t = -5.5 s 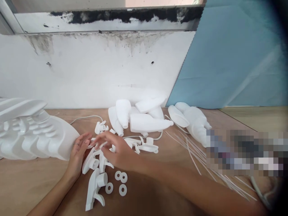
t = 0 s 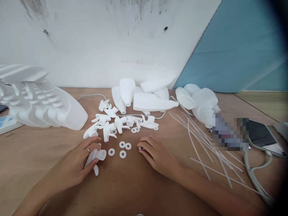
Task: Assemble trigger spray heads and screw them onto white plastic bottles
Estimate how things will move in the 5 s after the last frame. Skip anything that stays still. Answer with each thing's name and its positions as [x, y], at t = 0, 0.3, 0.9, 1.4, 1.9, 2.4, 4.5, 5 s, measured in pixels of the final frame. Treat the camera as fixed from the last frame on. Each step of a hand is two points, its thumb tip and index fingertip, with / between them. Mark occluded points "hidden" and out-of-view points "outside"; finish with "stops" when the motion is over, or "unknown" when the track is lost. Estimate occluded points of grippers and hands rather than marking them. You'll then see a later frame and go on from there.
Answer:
white trigger spray head: [95, 158] [106, 164] [143, 145] stops
white ring gasket: [140, 148] [146, 146] [149, 138] [142, 140] hidden hidden hidden hidden
left hand: [97, 158]/[101, 150] [104, 160]/[114, 146] [144, 147]/[144, 136] [143, 147]/[143, 135] [142, 147]/[145, 140] [141, 146]/[144, 141] [140, 146]/[143, 140] [140, 146]/[144, 134]
right hand: [142, 150]/[139, 150] [144, 146]/[143, 145] [155, 139]/[146, 134] [145, 147]/[141, 139] [147, 149]/[139, 139] [146, 147]/[138, 139] unknown

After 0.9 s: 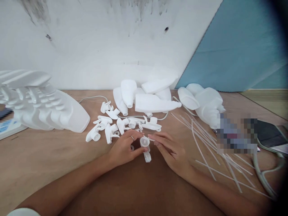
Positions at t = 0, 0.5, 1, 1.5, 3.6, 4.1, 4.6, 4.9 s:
white ring gasket: [152, 140] [144, 142] hidden hidden hidden hidden hidden hidden
thin plastic dip tube: hidden hidden hidden hidden hidden hidden [197, 72] [171, 105]
right hand: [157, 141]/[148, 137] [148, 150]/[143, 142] [150, 151]/[141, 141] [148, 150]/[140, 142] unknown

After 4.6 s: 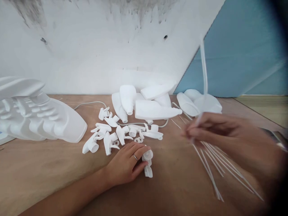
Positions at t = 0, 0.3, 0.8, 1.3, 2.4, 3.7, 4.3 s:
white trigger spray head: [148, 161] [148, 161] [149, 163] [148, 163] [149, 166] [146, 158] [243, 102]
thin plastic dip tube: [205, 84] [176, 116] [185, 114] [173, 114] [162, 129] [132, 117] [189, 95]
left hand: [147, 164]/[152, 148] [148, 165]/[151, 147] [148, 164]/[152, 148] [147, 164]/[152, 146] [148, 163]/[152, 145] [146, 153]/[142, 148] [152, 124]/[152, 112]
right hand: [180, 132]/[184, 138] [150, 147]/[151, 153] [150, 149]/[152, 156] [147, 148]/[149, 153] [147, 152]/[149, 157] [156, 146]/[148, 139] [211, 108]/[214, 97]

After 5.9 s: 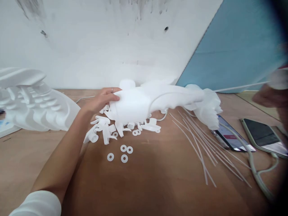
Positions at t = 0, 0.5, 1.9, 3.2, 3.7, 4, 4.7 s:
white trigger spray head: hidden [258, 61] [143, 107] [143, 109] [143, 111] [143, 112] [143, 114]
white plastic bottle: [146, 102] [176, 129] [146, 170] [141, 171] stops
left hand: [121, 99]/[125, 96] [148, 135]/[157, 155] [141, 98]/[143, 100] [140, 98]/[142, 104] [141, 101]/[142, 106] [140, 103]/[140, 108] [139, 105]/[138, 112]

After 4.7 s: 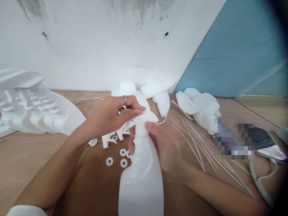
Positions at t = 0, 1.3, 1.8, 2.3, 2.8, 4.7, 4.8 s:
white trigger spray head: [144, 119] [143, 119] [144, 119] [144, 116] [167, 109] [30, 81] [30, 81]
white plastic bottle: [142, 180] [142, 181] [141, 180] [144, 176] [143, 174] [64, 115] [65, 114]
left hand: [140, 110]/[139, 117] [140, 111]/[139, 117] [141, 111]/[139, 117] [126, 120]/[128, 111] [130, 180]/[130, 153] [77, 128]/[60, 126] [77, 128]/[58, 125]
right hand: [143, 123]/[134, 130] [142, 124]/[132, 133] [144, 123]/[134, 139] [139, 119]/[133, 129] [161, 109]/[140, 113] [158, 154]/[152, 149] [158, 154]/[152, 149]

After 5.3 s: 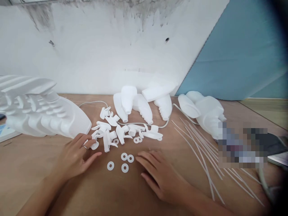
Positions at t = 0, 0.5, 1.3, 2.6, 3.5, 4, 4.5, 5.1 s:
white trigger spray head: [92, 143] [94, 147] [145, 160] stops
white ring gasket: [130, 158] [139, 161] [155, 157] [144, 158] hidden hidden hidden hidden
thin plastic dip tube: hidden hidden hidden hidden hidden [207, 157] [218, 157] [179, 141]
left hand: [96, 150]/[95, 143] [96, 153]/[99, 141] [142, 166]/[148, 153] [140, 165]/[145, 161] [140, 165]/[142, 161] [140, 165]/[143, 160] [141, 164]/[145, 151] [142, 165]/[147, 151]
right hand: [145, 174]/[136, 160] [144, 166]/[137, 167] [161, 160]/[151, 157] [147, 165]/[142, 158] [172, 136]/[171, 129] [175, 134]/[171, 133] [171, 136]/[165, 129] [152, 154]/[146, 157]

